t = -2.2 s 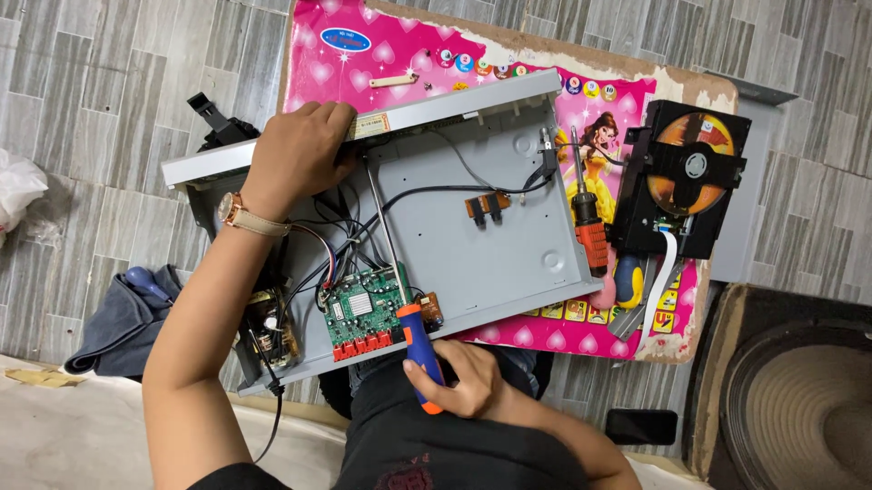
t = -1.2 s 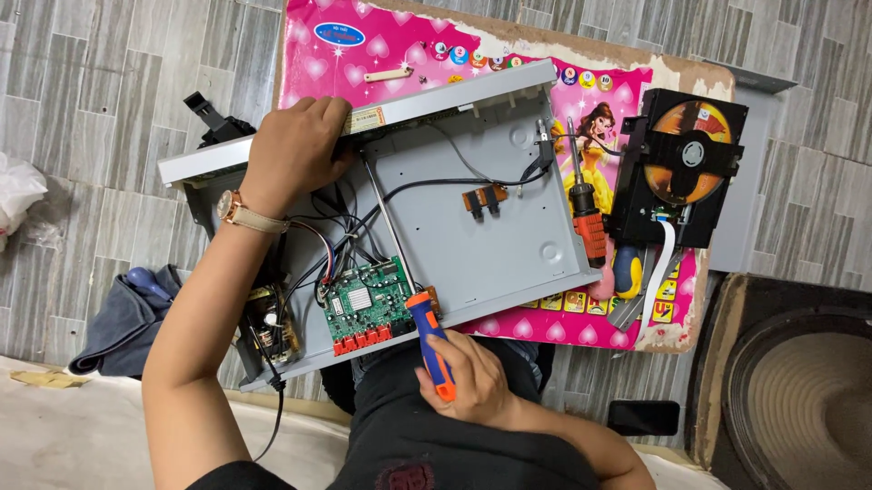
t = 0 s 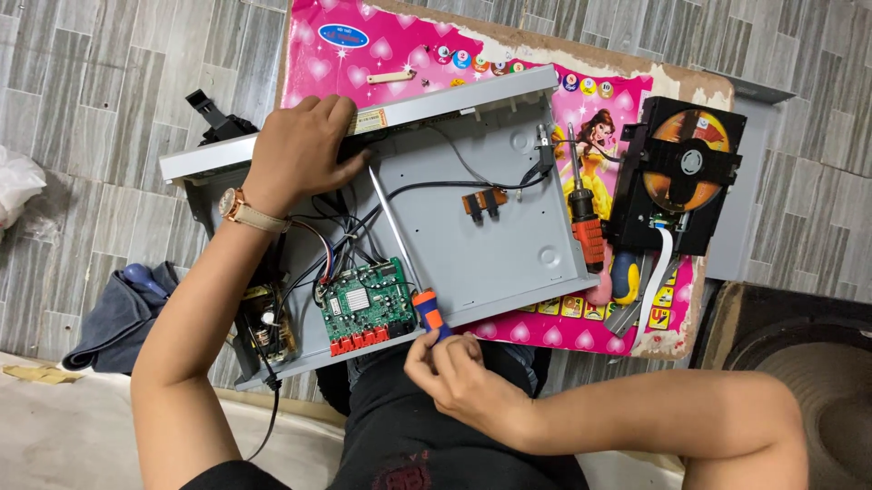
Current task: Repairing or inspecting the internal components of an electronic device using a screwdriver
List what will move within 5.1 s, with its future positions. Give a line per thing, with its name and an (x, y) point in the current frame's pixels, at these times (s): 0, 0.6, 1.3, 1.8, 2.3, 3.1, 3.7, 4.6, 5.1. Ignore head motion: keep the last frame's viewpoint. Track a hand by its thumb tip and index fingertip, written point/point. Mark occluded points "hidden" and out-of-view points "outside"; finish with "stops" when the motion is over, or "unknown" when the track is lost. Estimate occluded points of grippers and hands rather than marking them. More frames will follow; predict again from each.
long screwdriver with blue and orange handle: (424, 299) (411, 309) (463, 300) (443, 296) (443, 295) (442, 298) (440, 298) (425, 299) (424, 300)
left hand: (359, 151)/(338, 117) (352, 143)/(339, 116) (342, 136)/(343, 109) (341, 157)/(342, 117) (340, 159)/(341, 118) (338, 158)/(340, 119) (340, 158)/(341, 118) (344, 140)/(339, 116) (342, 136)/(338, 117)
right hand: (463, 338)/(448, 328) (451, 376)/(430, 351) (480, 350)/(501, 322) (453, 351)/(466, 323) (454, 351)/(466, 322) (452, 349)/(461, 325) (450, 347)/(458, 327) (432, 367)/(449, 330) (438, 355)/(427, 334)

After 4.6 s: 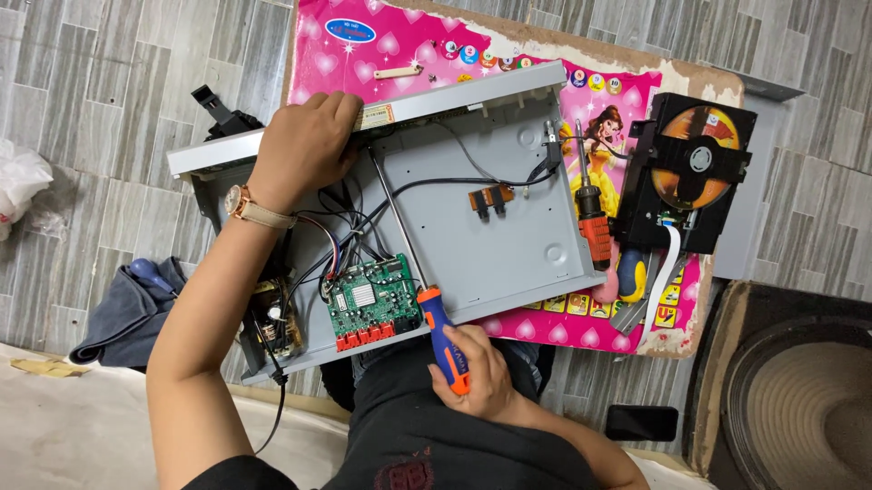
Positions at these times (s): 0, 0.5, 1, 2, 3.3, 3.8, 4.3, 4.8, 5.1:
long screwdriver with blue and orange handle: (429, 297) (428, 297) (438, 292) (428, 298) (440, 294) (454, 290) stops
right hand: (435, 365)/(453, 328) (441, 353)/(431, 331) (448, 335)/(443, 329) (442, 352)/(424, 333) (450, 347)/(466, 323) (464, 335)/(477, 314) stops

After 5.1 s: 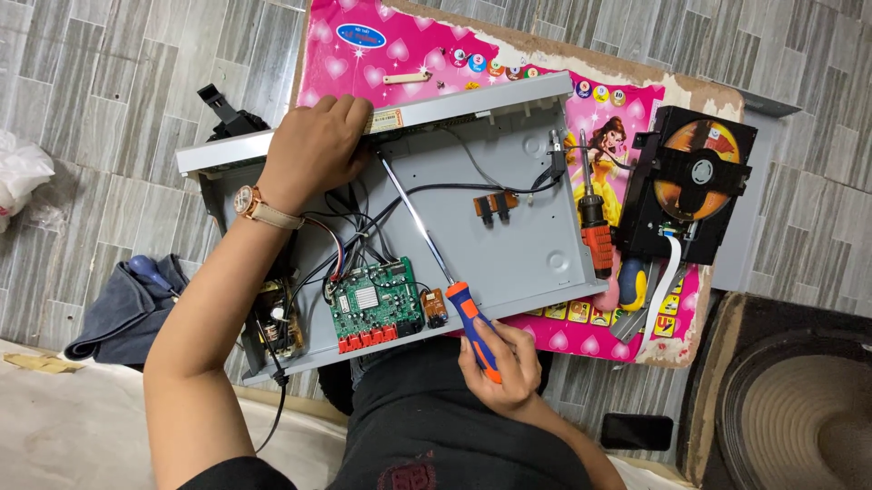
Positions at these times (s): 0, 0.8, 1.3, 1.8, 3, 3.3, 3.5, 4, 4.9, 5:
long screwdriver with blue and orange handle: (458, 293) (459, 291) (450, 295) (439, 299) (442, 295) (434, 299) (438, 298) stops
right hand: (469, 337)/(481, 320) (469, 336)/(483, 318) (460, 337)/(467, 328) (443, 342)/(442, 333) (454, 358)/(461, 317) (440, 347)/(439, 340) (431, 365)/(457, 321) (443, 349)/(460, 318) (447, 347)/(463, 320) (450, 346)/(461, 321)

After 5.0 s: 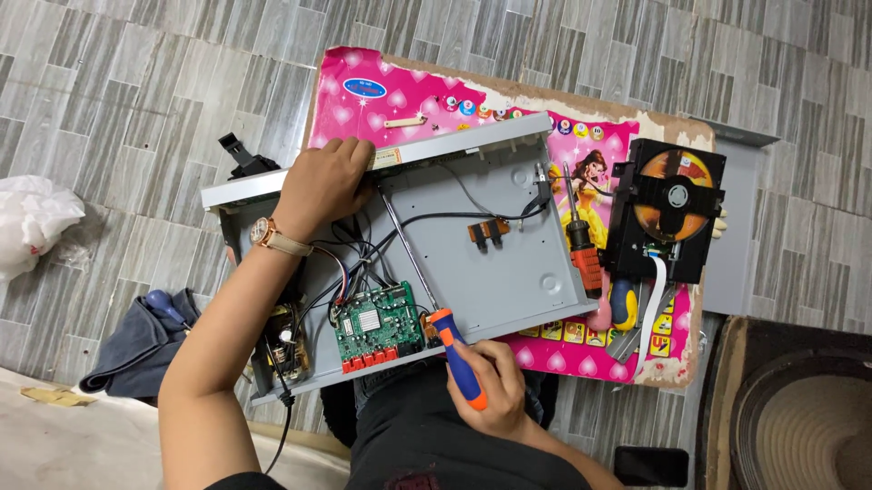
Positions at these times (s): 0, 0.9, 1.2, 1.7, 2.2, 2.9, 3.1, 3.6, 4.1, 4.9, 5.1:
long screwdriver with blue and orange handle: (441, 318) (452, 324) (469, 324) (472, 321) (452, 323) (467, 337) (469, 338) (460, 331) (444, 319) stops
right hand: (451, 368)/(460, 342) (463, 374)/(478, 348) (480, 374)/(504, 346) (475, 364)/(499, 334) (456, 359)/(463, 344) (474, 372)/(481, 358) (477, 376)/(484, 360) (466, 364)/(467, 354) (452, 348)/(450, 341) (460, 344)/(443, 341) (443, 350)/(440, 348)

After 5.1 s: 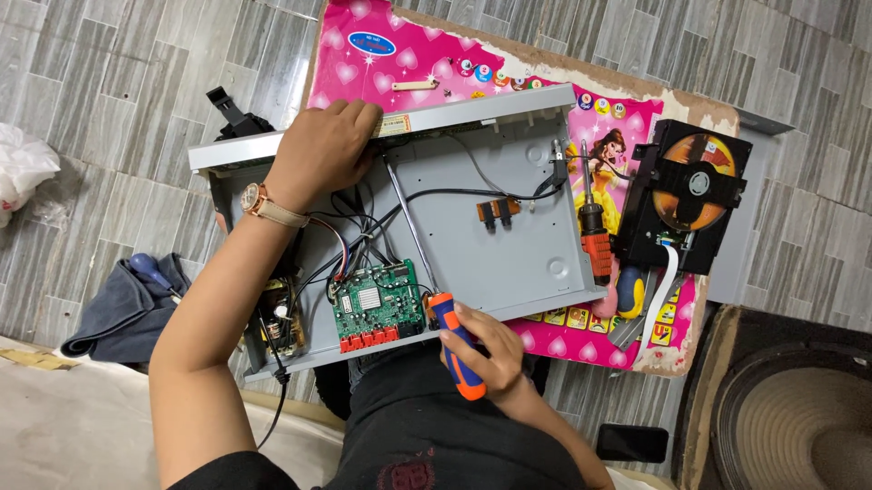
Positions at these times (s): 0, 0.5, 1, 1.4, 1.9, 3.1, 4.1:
long screwdriver with blue and orange handle: (441, 304) (441, 303) (431, 302) (420, 310) (472, 281) (457, 298) (457, 298)
left hand: (362, 161)/(364, 119) (392, 152)/(389, 160) (382, 163)/(386, 159) (375, 158)/(376, 159) (368, 132)/(376, 111) (370, 150)/(379, 108) (369, 153)/(380, 108)
right hand: (445, 334)/(443, 333) (449, 348)/(435, 342) (454, 363)/(460, 340) (446, 417)/(439, 352) (486, 332)/(510, 302) (464, 346)/(476, 326) (466, 347)/(477, 328)

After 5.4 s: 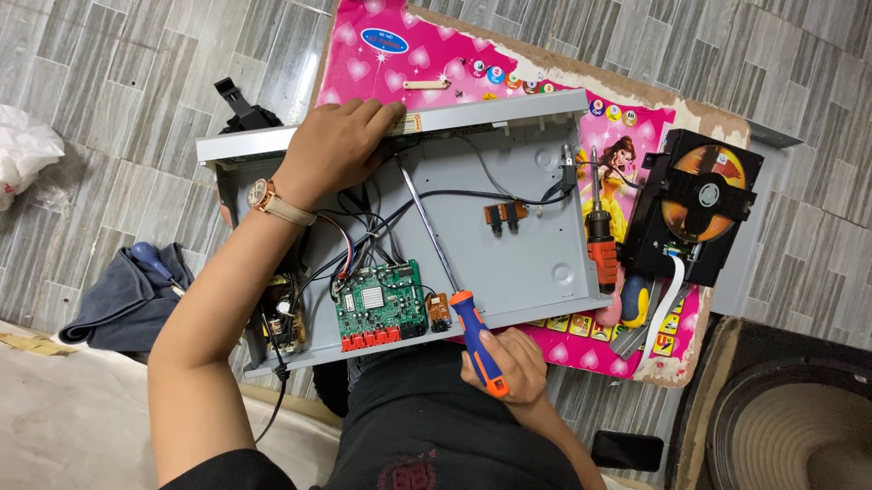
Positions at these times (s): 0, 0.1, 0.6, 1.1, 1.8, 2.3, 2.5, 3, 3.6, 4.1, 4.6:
long screwdriver with blue and orange handle: (462, 301) (460, 301) (459, 301) (449, 304) (443, 304) (439, 304) (440, 305) (446, 304) (448, 303) stops
right hand: (467, 350)/(485, 334) (466, 349)/(485, 334) (466, 348)/(484, 334) (457, 348)/(460, 339) (449, 361)/(465, 336) (432, 370)/(436, 339) (437, 374)/(447, 338) (435, 378)/(479, 325) (451, 356)/(476, 319) (451, 376)/(460, 329) (462, 388)/(482, 324)

